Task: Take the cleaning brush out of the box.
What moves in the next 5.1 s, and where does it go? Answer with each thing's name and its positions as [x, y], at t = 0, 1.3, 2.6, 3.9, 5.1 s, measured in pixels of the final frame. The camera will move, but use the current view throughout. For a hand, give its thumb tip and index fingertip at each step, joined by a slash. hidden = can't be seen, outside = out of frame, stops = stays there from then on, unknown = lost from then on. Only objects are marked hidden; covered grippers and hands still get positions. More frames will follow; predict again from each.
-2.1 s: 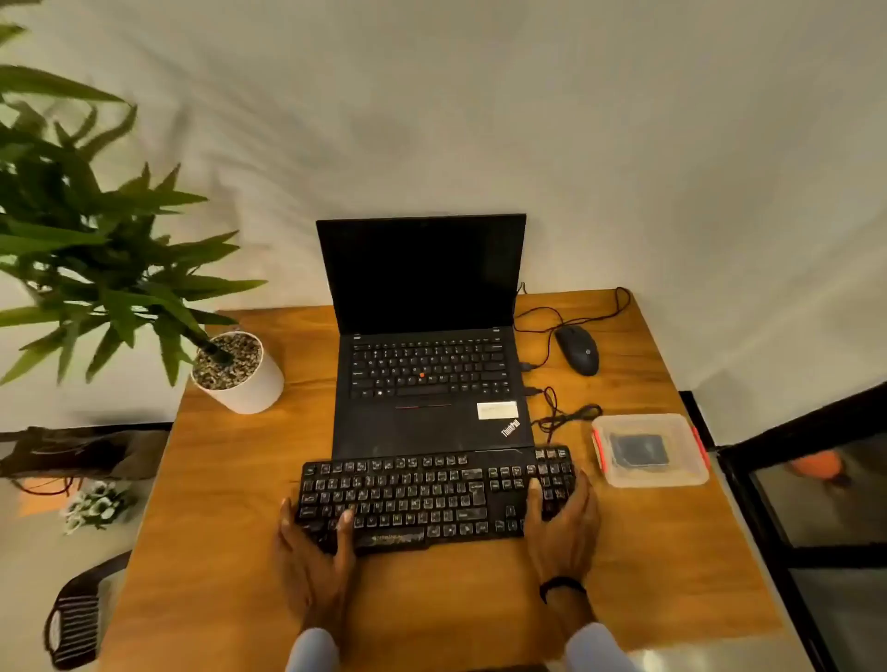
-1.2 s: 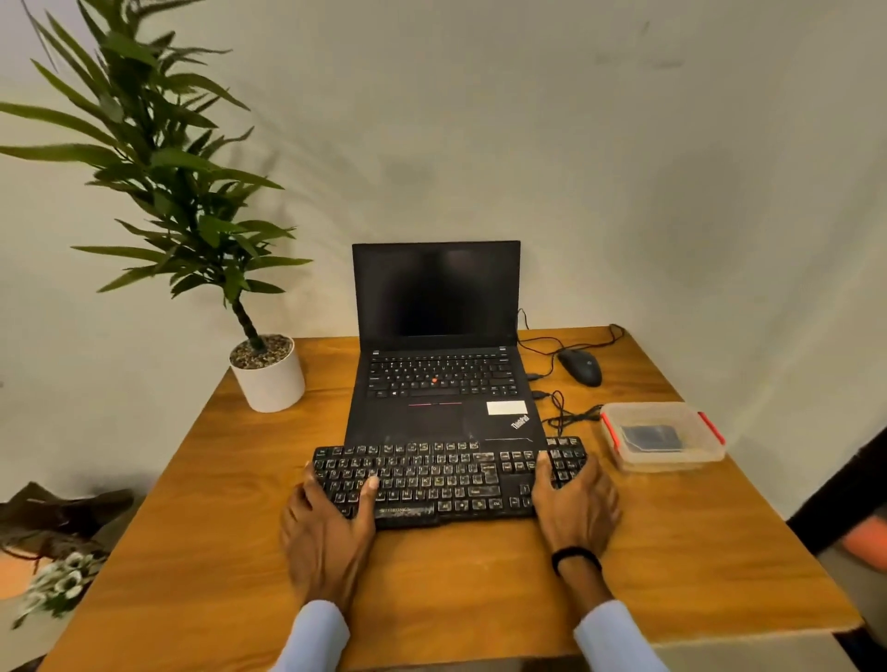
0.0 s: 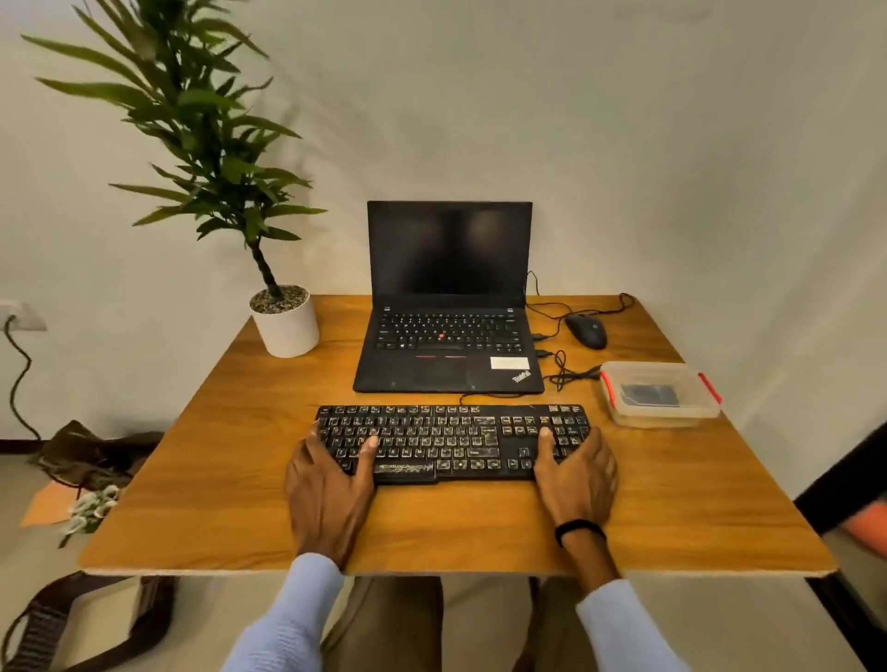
black external keyboard: [452, 442] [456, 474] stops
clear plastic box with red latches: [658, 399] [654, 406] [676, 446] [671, 436] [671, 436]
clear plastic lid: [661, 389] [664, 396] [699, 437] [710, 513] [688, 508]
black cleaning brush: [649, 395] [649, 395] [649, 395] [649, 395] [681, 411]
left hand: [370, 439]/[315, 430] [583, 398]/[561, 399] [712, 477]/[675, 383] [735, 599]/[747, 548] [658, 464]/[628, 422]
right hand: [548, 434]/[602, 429] [669, 392]/[720, 400] [756, 431]/[756, 454] [771, 528]/[769, 515] [710, 393]/[728, 397]

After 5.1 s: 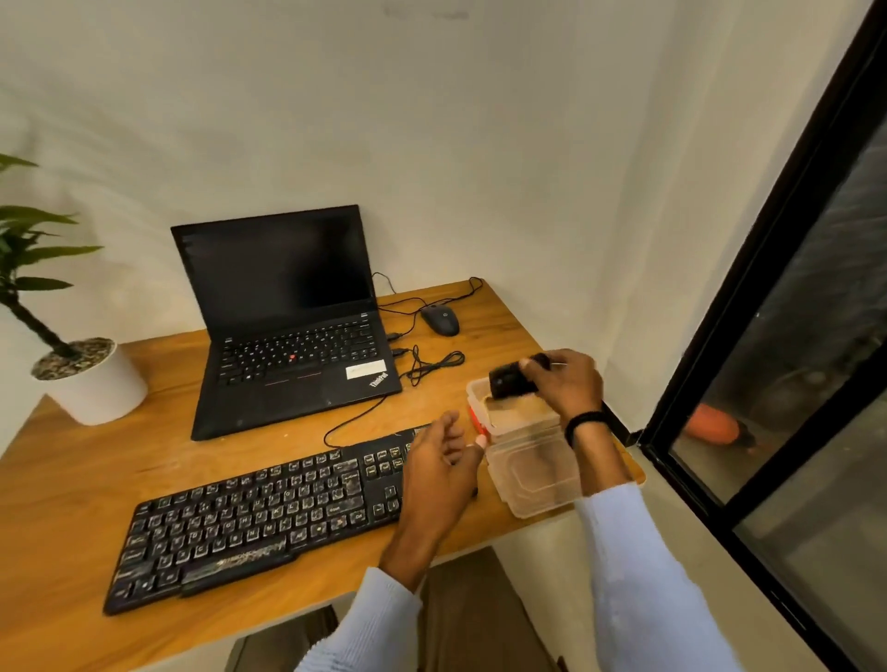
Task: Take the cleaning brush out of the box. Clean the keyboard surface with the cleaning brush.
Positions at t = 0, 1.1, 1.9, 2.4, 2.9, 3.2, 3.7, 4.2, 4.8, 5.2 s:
black cleaning brush: [518, 377] [205, 521] [214, 507] [198, 494] [82, 476] [52, 495] [69, 497] [88, 491] [77, 497] [75, 495]
left hand: [483, 437]/[457, 404] [278, 529]/[246, 469] [230, 532]/[197, 477] [190, 548]/[113, 514] [170, 590]/[63, 567] [169, 590]/[72, 569] [171, 593]/[91, 569] stops
right hand: [522, 359]/[540, 358] [232, 498]/[250, 482] [217, 503]/[253, 475] [213, 486]/[251, 452] [110, 483]/[135, 441] [91, 502]/[97, 459] [111, 506]/[122, 474] [126, 504]/[123, 458] [113, 502]/[113, 453] [113, 498]/[109, 451]

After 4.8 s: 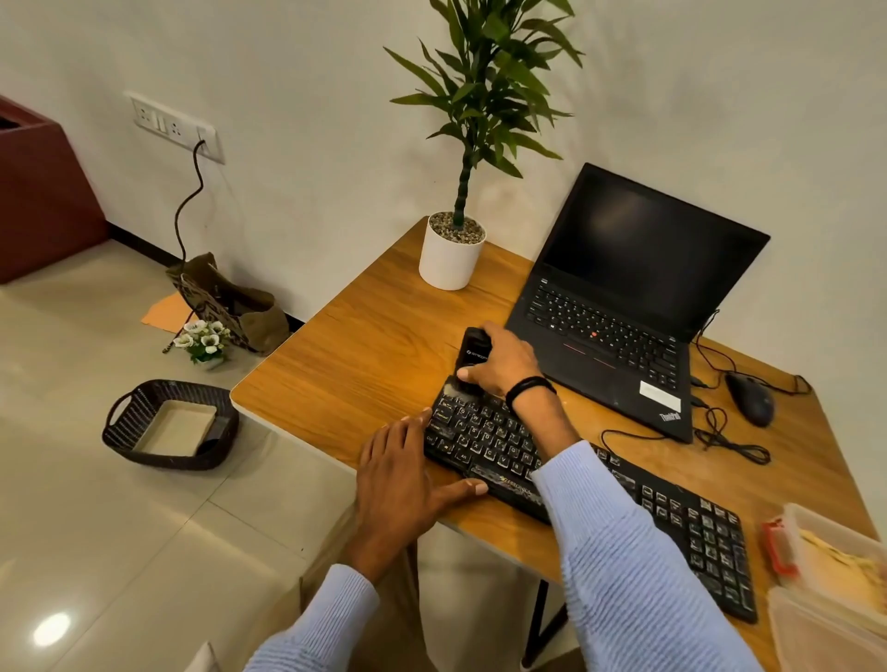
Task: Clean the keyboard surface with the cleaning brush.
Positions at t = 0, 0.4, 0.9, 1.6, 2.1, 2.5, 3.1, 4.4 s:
black cleaning brush: [473, 356] [473, 354] [503, 345] [490, 366] [473, 378] [461, 388] [452, 405] [485, 412]
right hand: [465, 369]/[478, 329] [467, 366]/[478, 327] [491, 366]/[500, 334] [478, 371]/[495, 348] [456, 390]/[471, 370] [443, 400]/[461, 382] [434, 417]/[456, 406] [459, 430]/[479, 423]

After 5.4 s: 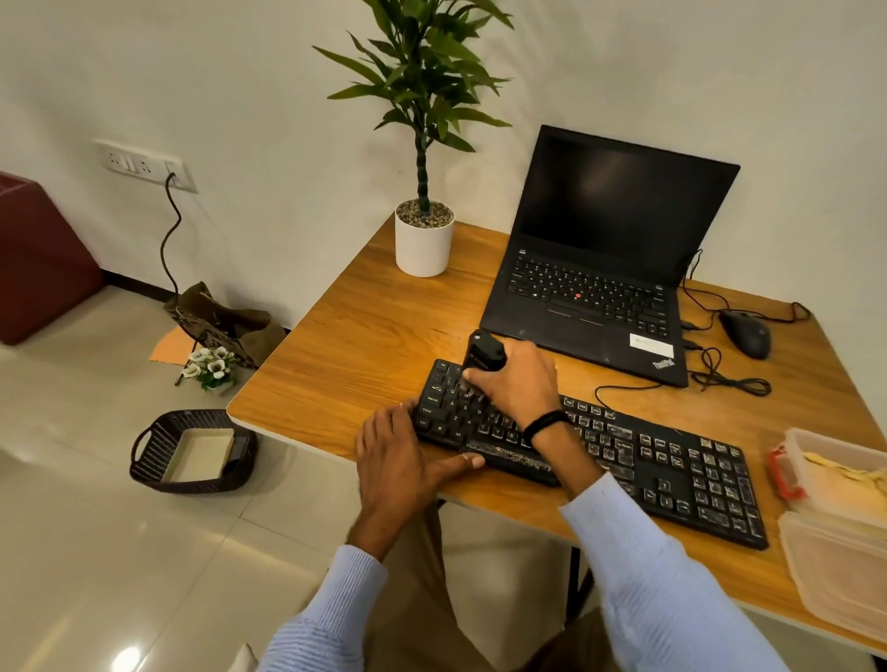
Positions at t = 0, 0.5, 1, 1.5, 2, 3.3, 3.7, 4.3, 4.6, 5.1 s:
black cleaning brush: [484, 355] [438, 372] [423, 363] [438, 342] [452, 307] [492, 333] [521, 326] [514, 344] [517, 353] [497, 380]
left hand: [480, 454]/[414, 402] [479, 452]/[413, 404] [479, 452]/[411, 405] [478, 454]/[411, 399] [480, 453]/[412, 399] [478, 453]/[412, 399] [474, 448]/[414, 399] [428, 449]/[441, 348] stops
right hand: [458, 375]/[480, 372] [422, 387]/[449, 380] [408, 376]/[438, 360] [422, 359]/[448, 340] [433, 330]/[451, 311] [493, 338]/[507, 311] [510, 342]/[533, 303] [492, 351]/[518, 328] [487, 370]/[507, 337] [477, 393]/[489, 363]

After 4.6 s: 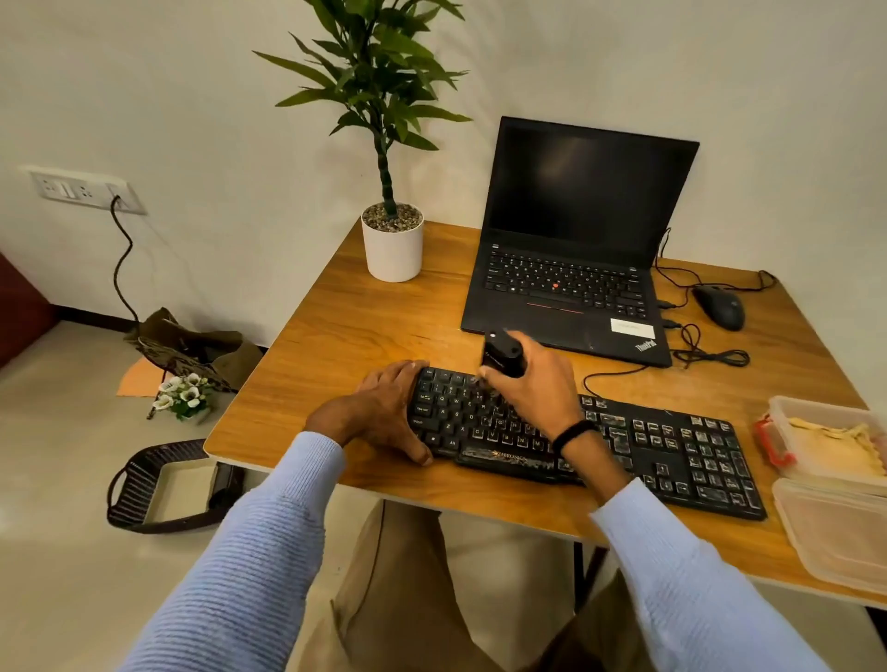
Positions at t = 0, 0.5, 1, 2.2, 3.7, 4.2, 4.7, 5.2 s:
black cleaning brush: [503, 355] [487, 384] [490, 434] [487, 386] [439, 349] [437, 341] [525, 344] [509, 341]
left hand: [424, 460]/[426, 356] [424, 460]/[425, 356] [424, 460]/[425, 356] [423, 464]/[425, 358] [428, 463]/[422, 359] [428, 462]/[423, 362] [429, 464]/[425, 361] [436, 471]/[460, 366]
right hand: [475, 376]/[492, 339] [467, 401]/[476, 368] [478, 441]/[501, 399] [469, 405]/[483, 396] [431, 370]/[446, 340] [437, 365]/[455, 327] [529, 360]/[537, 324] [499, 359]/[511, 301]

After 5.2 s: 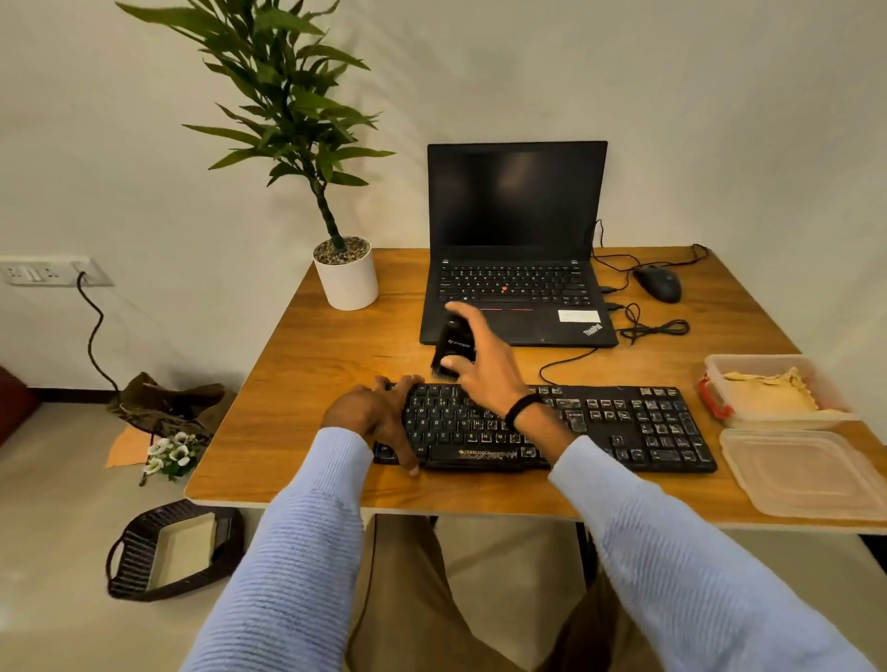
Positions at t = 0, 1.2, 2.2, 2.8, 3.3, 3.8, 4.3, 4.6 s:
black cleaning brush: [453, 345] [491, 349] [456, 379] [452, 421] [463, 443] [524, 447] [535, 446] [475, 438]
right hand: [448, 363]/[448, 308] [498, 362]/[469, 318] [451, 386]/[459, 338] [446, 433]/[452, 398] [447, 454]/[467, 423] [496, 452]/[530, 418] [514, 449]/[550, 415] [454, 446]/[486, 407]

